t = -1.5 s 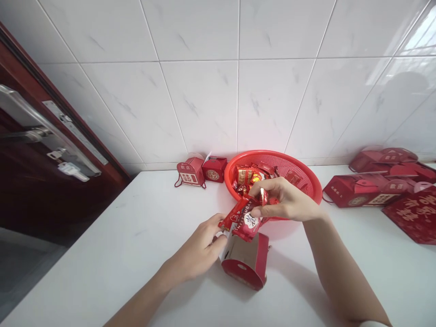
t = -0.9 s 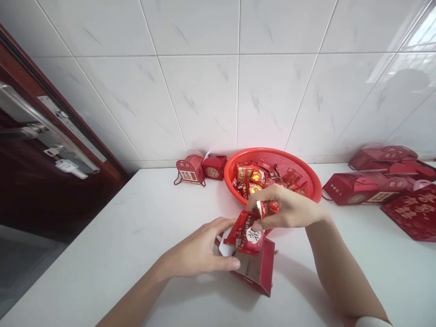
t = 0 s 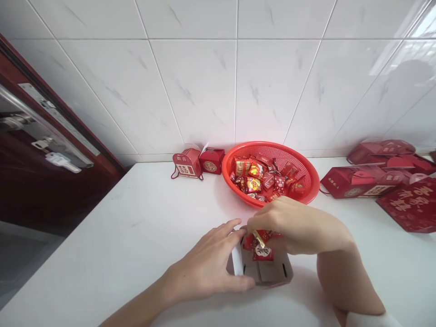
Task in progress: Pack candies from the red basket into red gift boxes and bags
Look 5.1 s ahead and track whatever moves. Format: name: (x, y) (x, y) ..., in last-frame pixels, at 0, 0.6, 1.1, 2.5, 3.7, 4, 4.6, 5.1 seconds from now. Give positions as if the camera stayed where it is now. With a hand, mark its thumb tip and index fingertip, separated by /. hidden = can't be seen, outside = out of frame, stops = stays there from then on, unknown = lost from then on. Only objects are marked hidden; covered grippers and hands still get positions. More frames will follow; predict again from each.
red gift box with gold rope handles: (262, 261) (236, 232) (234, 235) (230, 229) (217, 218) stops
handful of red wrapped candies: (260, 244) (236, 226) (231, 233) (228, 230) (228, 230) hidden hidden hidden
left hand: (253, 287)/(248, 240) (225, 247)/(229, 217) (226, 247)/(233, 216) (220, 239)/(223, 207) (214, 214)/(214, 189) (209, 196)/(210, 181) (217, 201)/(215, 197) (214, 202)/(220, 194)
right hand: (273, 237)/(264, 246) (249, 219)/(244, 225) (238, 220)/(238, 228) (245, 221)/(234, 224) (232, 224)/(228, 223) (230, 223)/(232, 223) (230, 225)/(234, 226) (227, 209)/(228, 214)

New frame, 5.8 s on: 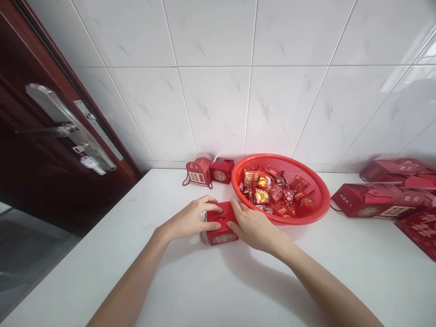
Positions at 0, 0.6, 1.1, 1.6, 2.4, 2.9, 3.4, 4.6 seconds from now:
red gift box with gold rope handles: (221, 225) (215, 229) (215, 231) (215, 231) (214, 231) (216, 230) (228, 245) (249, 242)
left hand: (224, 224)/(224, 217) (215, 229)/(217, 222) (213, 231)/(216, 223) (213, 230)/(214, 203) (202, 205)/(206, 202) (208, 206)/(213, 189) (217, 254)/(218, 189) (264, 272)/(253, 213)
right hand: (229, 222)/(230, 207) (224, 233)/(223, 215) (228, 223)/(224, 213) (220, 233)/(216, 218) (217, 232)/(213, 220) (225, 223)/(219, 204) (232, 222)/(228, 204) (248, 207)/(250, 199)

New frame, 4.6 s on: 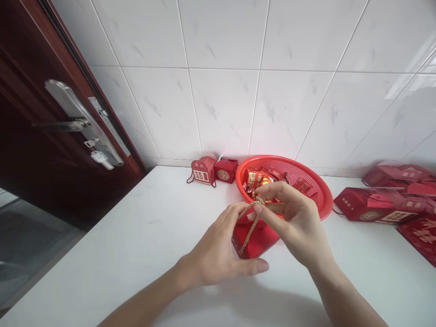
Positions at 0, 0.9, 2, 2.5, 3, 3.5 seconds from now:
red gift box with gold rope handles: (255, 237) (252, 244) (251, 241) (247, 238) (246, 239) (242, 236)
left hand: (269, 266)/(258, 211) (261, 262)/(252, 237) (255, 239)/(255, 220) (249, 231)/(251, 219) (250, 235)/(249, 222) (246, 232)/(245, 223)
right hand: (255, 203)/(257, 196) (270, 220)/(251, 221) (257, 214)/(246, 211) (244, 215)/(239, 208) (238, 213)/(240, 204) (241, 213)/(240, 205)

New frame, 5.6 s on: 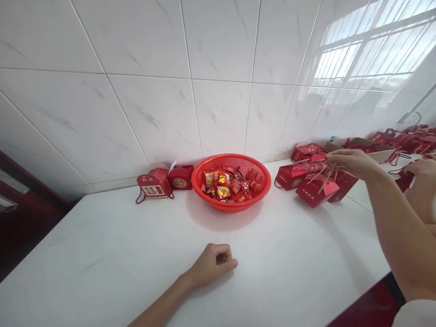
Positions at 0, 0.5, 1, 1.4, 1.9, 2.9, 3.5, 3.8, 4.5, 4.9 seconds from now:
pinkish-red arched gift box with dark red cords: (155, 185) (155, 185) (155, 185) (155, 185) (155, 185) (155, 186) (158, 206) (173, 215) (188, 224) (191, 224)
left hand: (236, 263)/(223, 267) (235, 264)/(225, 267) (237, 266)/(228, 270) (228, 245)/(220, 252) (196, 232)/(190, 238) (140, 185)/(148, 174) (133, 199)/(139, 200) (149, 216)/(155, 216) (187, 240)/(201, 237) (192, 237)/(200, 238)
right hand: (325, 159)/(326, 158) (322, 159)/(325, 161) (313, 165)/(317, 166) (232, 282)/(223, 284) (124, 307)/(113, 303) (194, 262)/(177, 247) (199, 249)/(185, 240) (201, 244)/(189, 236) (213, 230)/(191, 222) (212, 230)/(193, 224)

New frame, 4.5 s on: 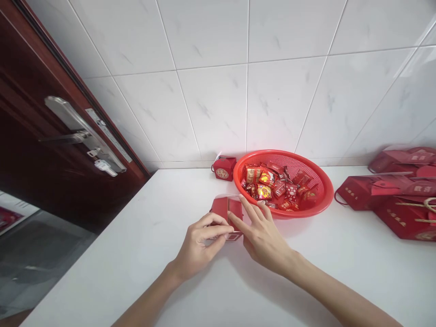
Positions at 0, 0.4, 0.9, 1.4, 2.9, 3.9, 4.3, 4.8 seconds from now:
left hand: (224, 232)/(238, 234) (229, 231)/(237, 235) (226, 220)/(227, 229) (208, 213)/(219, 213) (228, 228)/(219, 198) (236, 239)/(220, 204) (233, 238)/(219, 205) (227, 238)/(217, 199)
right hand: (249, 229)/(229, 215) (248, 228)/(231, 216) (229, 236)/(231, 219) (233, 231)/(230, 219) (237, 234)/(242, 207) (239, 233)/(243, 205) (245, 229)/(242, 204) (248, 230)/(242, 210)

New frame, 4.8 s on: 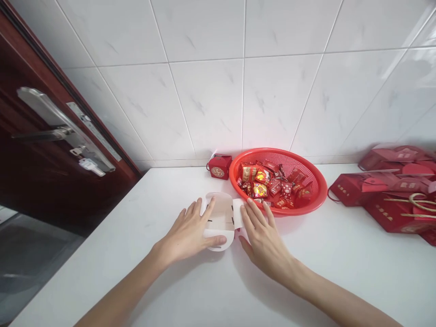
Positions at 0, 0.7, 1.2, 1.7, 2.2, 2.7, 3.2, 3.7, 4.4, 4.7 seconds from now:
pinkish-red arched gift box with dark red cords: (221, 221) (230, 223) stops
left hand: (224, 237)/(213, 198) (234, 235)/(223, 201) (201, 172)/(202, 176) (214, 186)/(214, 192) (216, 188)/(216, 193) (217, 189)/(216, 194) (218, 189)/(217, 195) (217, 190)/(217, 195) (220, 190)/(219, 195) (222, 192)/(220, 195)
right hand: (245, 229)/(239, 209) (281, 182)/(277, 180) (259, 188)/(252, 180) (252, 196)/(247, 188) (250, 179)/(252, 176) (255, 180)/(253, 176) (264, 173)/(258, 173) (264, 176)/(255, 170) (259, 183)/(249, 184) (257, 186)/(248, 186)

